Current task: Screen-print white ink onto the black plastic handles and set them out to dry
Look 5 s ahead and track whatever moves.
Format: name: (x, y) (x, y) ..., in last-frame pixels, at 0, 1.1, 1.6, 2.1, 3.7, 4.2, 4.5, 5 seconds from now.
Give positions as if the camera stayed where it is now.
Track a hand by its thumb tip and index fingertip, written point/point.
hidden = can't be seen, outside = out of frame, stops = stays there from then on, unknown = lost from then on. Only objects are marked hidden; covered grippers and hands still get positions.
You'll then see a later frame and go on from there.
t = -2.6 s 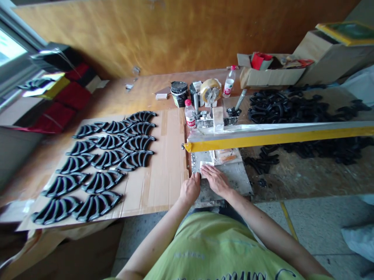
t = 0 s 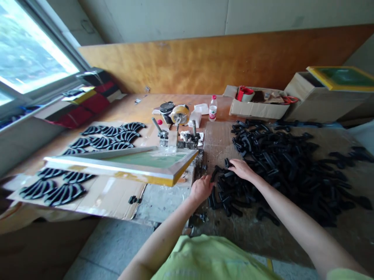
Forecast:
screen-printing frame with green mesh and yellow edge: (143, 163) (152, 173) (158, 192) (158, 193) (123, 164) (123, 164) (124, 172) (157, 192)
small ink-covered squeegee: hidden hidden (170, 155) (163, 182) hidden hidden hidden (168, 156)
black plastic handle: (228, 164) hidden hidden hidden hidden (118, 197) stops
black plastic handle: hidden hidden hidden hidden (198, 190) (172, 174) (168, 175) hidden
left hand: (212, 184)/(210, 178) (101, 161)/(123, 162) (141, 186)/(146, 178) (141, 187)/(146, 180) unknown
right hand: (228, 168)/(228, 167) (196, 164)/(196, 158) (171, 158)/(172, 156) (167, 181)/(165, 182) (201, 192)/(201, 192) (174, 178)/(169, 175) (174, 176)/(173, 174) (169, 160)/(168, 155)

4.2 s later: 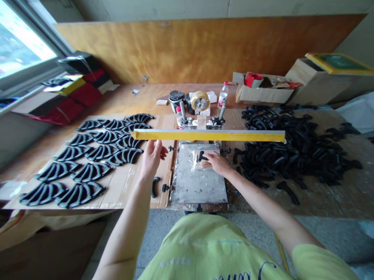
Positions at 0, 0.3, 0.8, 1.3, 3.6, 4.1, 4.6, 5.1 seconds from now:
screen-printing frame with green mesh and yellow edge: (207, 135) (206, 144) (203, 172) (202, 173) (202, 169) (202, 173) (203, 172) (209, 146)
small ink-covered squeegee: hidden hidden (200, 140) (199, 157) hidden (200, 158) (201, 163) hidden
black plastic handle: (205, 157) (201, 158) hidden hidden hidden (147, 187) stops
left hand: (160, 142)/(164, 143) (160, 137)/(171, 139) (178, 172)/(176, 165) (178, 172)/(176, 166) (163, 157)/(174, 155) (178, 173)/(176, 167) (177, 172)/(176, 168) (160, 140)/(169, 138)
right hand: (209, 160)/(203, 158) (209, 158)/(206, 157) (202, 144)/(200, 139) (205, 159)/(203, 161) unknown

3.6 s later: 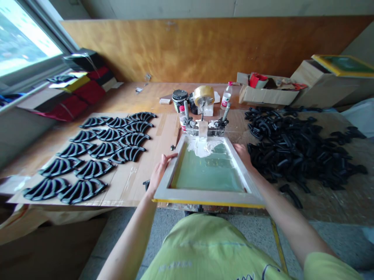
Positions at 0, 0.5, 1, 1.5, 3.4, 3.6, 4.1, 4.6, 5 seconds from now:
screen-printing frame with green mesh and yellow edge: (206, 169) (205, 173) (207, 173) (212, 146) (206, 166) (207, 173) (204, 172) (206, 173) (214, 147)
small ink-covered squeegee: hidden (202, 158) (203, 163) hidden hidden hidden (205, 162) (200, 141) hidden
left hand: (166, 156)/(177, 155) (180, 173)/(178, 166) (180, 172)/(178, 167) (164, 138)/(172, 137) (168, 154)/(177, 154) (178, 170)/(176, 162) (179, 173)/(178, 166) (177, 169)/(176, 162) (163, 138)/(173, 136)

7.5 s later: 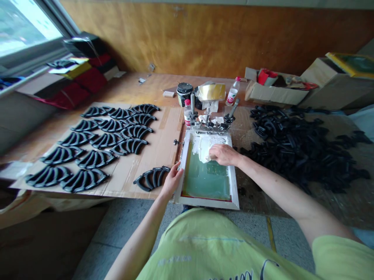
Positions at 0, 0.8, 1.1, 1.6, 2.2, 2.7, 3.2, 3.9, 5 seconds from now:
screen-printing frame with green mesh and yellow edge: (208, 169) (227, 138) (231, 130) (231, 130) (231, 130) (231, 130) (231, 130) (231, 130) (214, 162)
black plastic handle: (162, 174) (162, 174) (162, 174) (162, 174) (162, 174) (162, 174) (157, 173) (134, 164) (132, 167)
black plastic handle: (154, 177) (154, 177) (154, 177) (154, 177) (154, 177) (154, 177) (149, 174) (125, 163) (124, 166)
black plastic handle: (147, 179) (147, 179) (147, 179) (147, 179) (147, 179) (142, 176) (135, 175) (113, 162) (118, 166)
black plastic handle: (140, 184) (140, 184) (140, 184) (140, 184) (140, 184) (134, 180) (128, 178) (107, 164) (111, 168)
black plastic handle: hidden (212, 156) (212, 155) (131, 192) (131, 185) (127, 187) (121, 183) (100, 167) (105, 170)
black plastic handle: hidden hidden hidden (260, 175) (239, 161) (207, 155) (211, 155) (211, 155) hidden
left hand: (183, 170)/(181, 163) (171, 130)/(180, 130) (190, 147)/(195, 148) (132, 190)/(141, 193) (141, 186)/(136, 186) (155, 178)/(152, 178) (155, 178)/(150, 175) (128, 168)/(128, 167) (172, 145)/(180, 146)
right hand: (213, 156)/(211, 158) (233, 138)/(232, 137) (213, 159)/(213, 157) (257, 175)/(261, 177) (237, 164)/(237, 161) (206, 157)/(204, 155) (156, 179)/(160, 178) (128, 178)/(131, 168) unknown

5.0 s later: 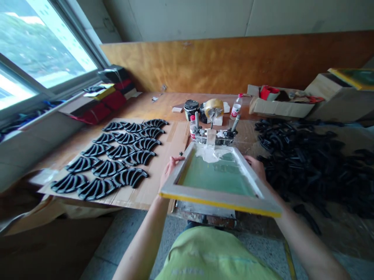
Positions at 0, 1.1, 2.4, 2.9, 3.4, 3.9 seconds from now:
screen-printing frame with green mesh and yellow edge: (215, 176) (210, 184) (221, 150) (221, 150) (214, 184) (210, 181)
black plastic handle: hidden hidden (168, 177) (165, 185) stops
left hand: (176, 158)/(184, 159) (187, 178)/(185, 173) (176, 177)/(174, 187) (173, 153)/(176, 159) (180, 167)/(186, 168) (188, 180)/(185, 174)

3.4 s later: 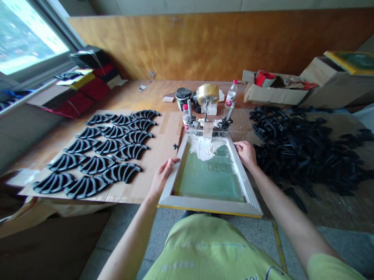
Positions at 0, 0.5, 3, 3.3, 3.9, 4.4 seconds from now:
screen-printing frame with green mesh and yellow edge: (209, 174) (206, 172) (217, 142) (207, 173) (206, 172) (209, 164)
black plastic handle: hidden hidden (206, 159) (153, 181) stops
left hand: (173, 160)/(180, 160) (183, 172)/(180, 165) (168, 132)/(178, 132) (175, 162)/(180, 159) (182, 171)/(181, 166) unknown
right hand: (234, 146)/(229, 142) (212, 156)/(209, 158) (209, 164)/(204, 160) (231, 142)/(228, 134) (212, 159)/(209, 162) (208, 138)/(204, 127)

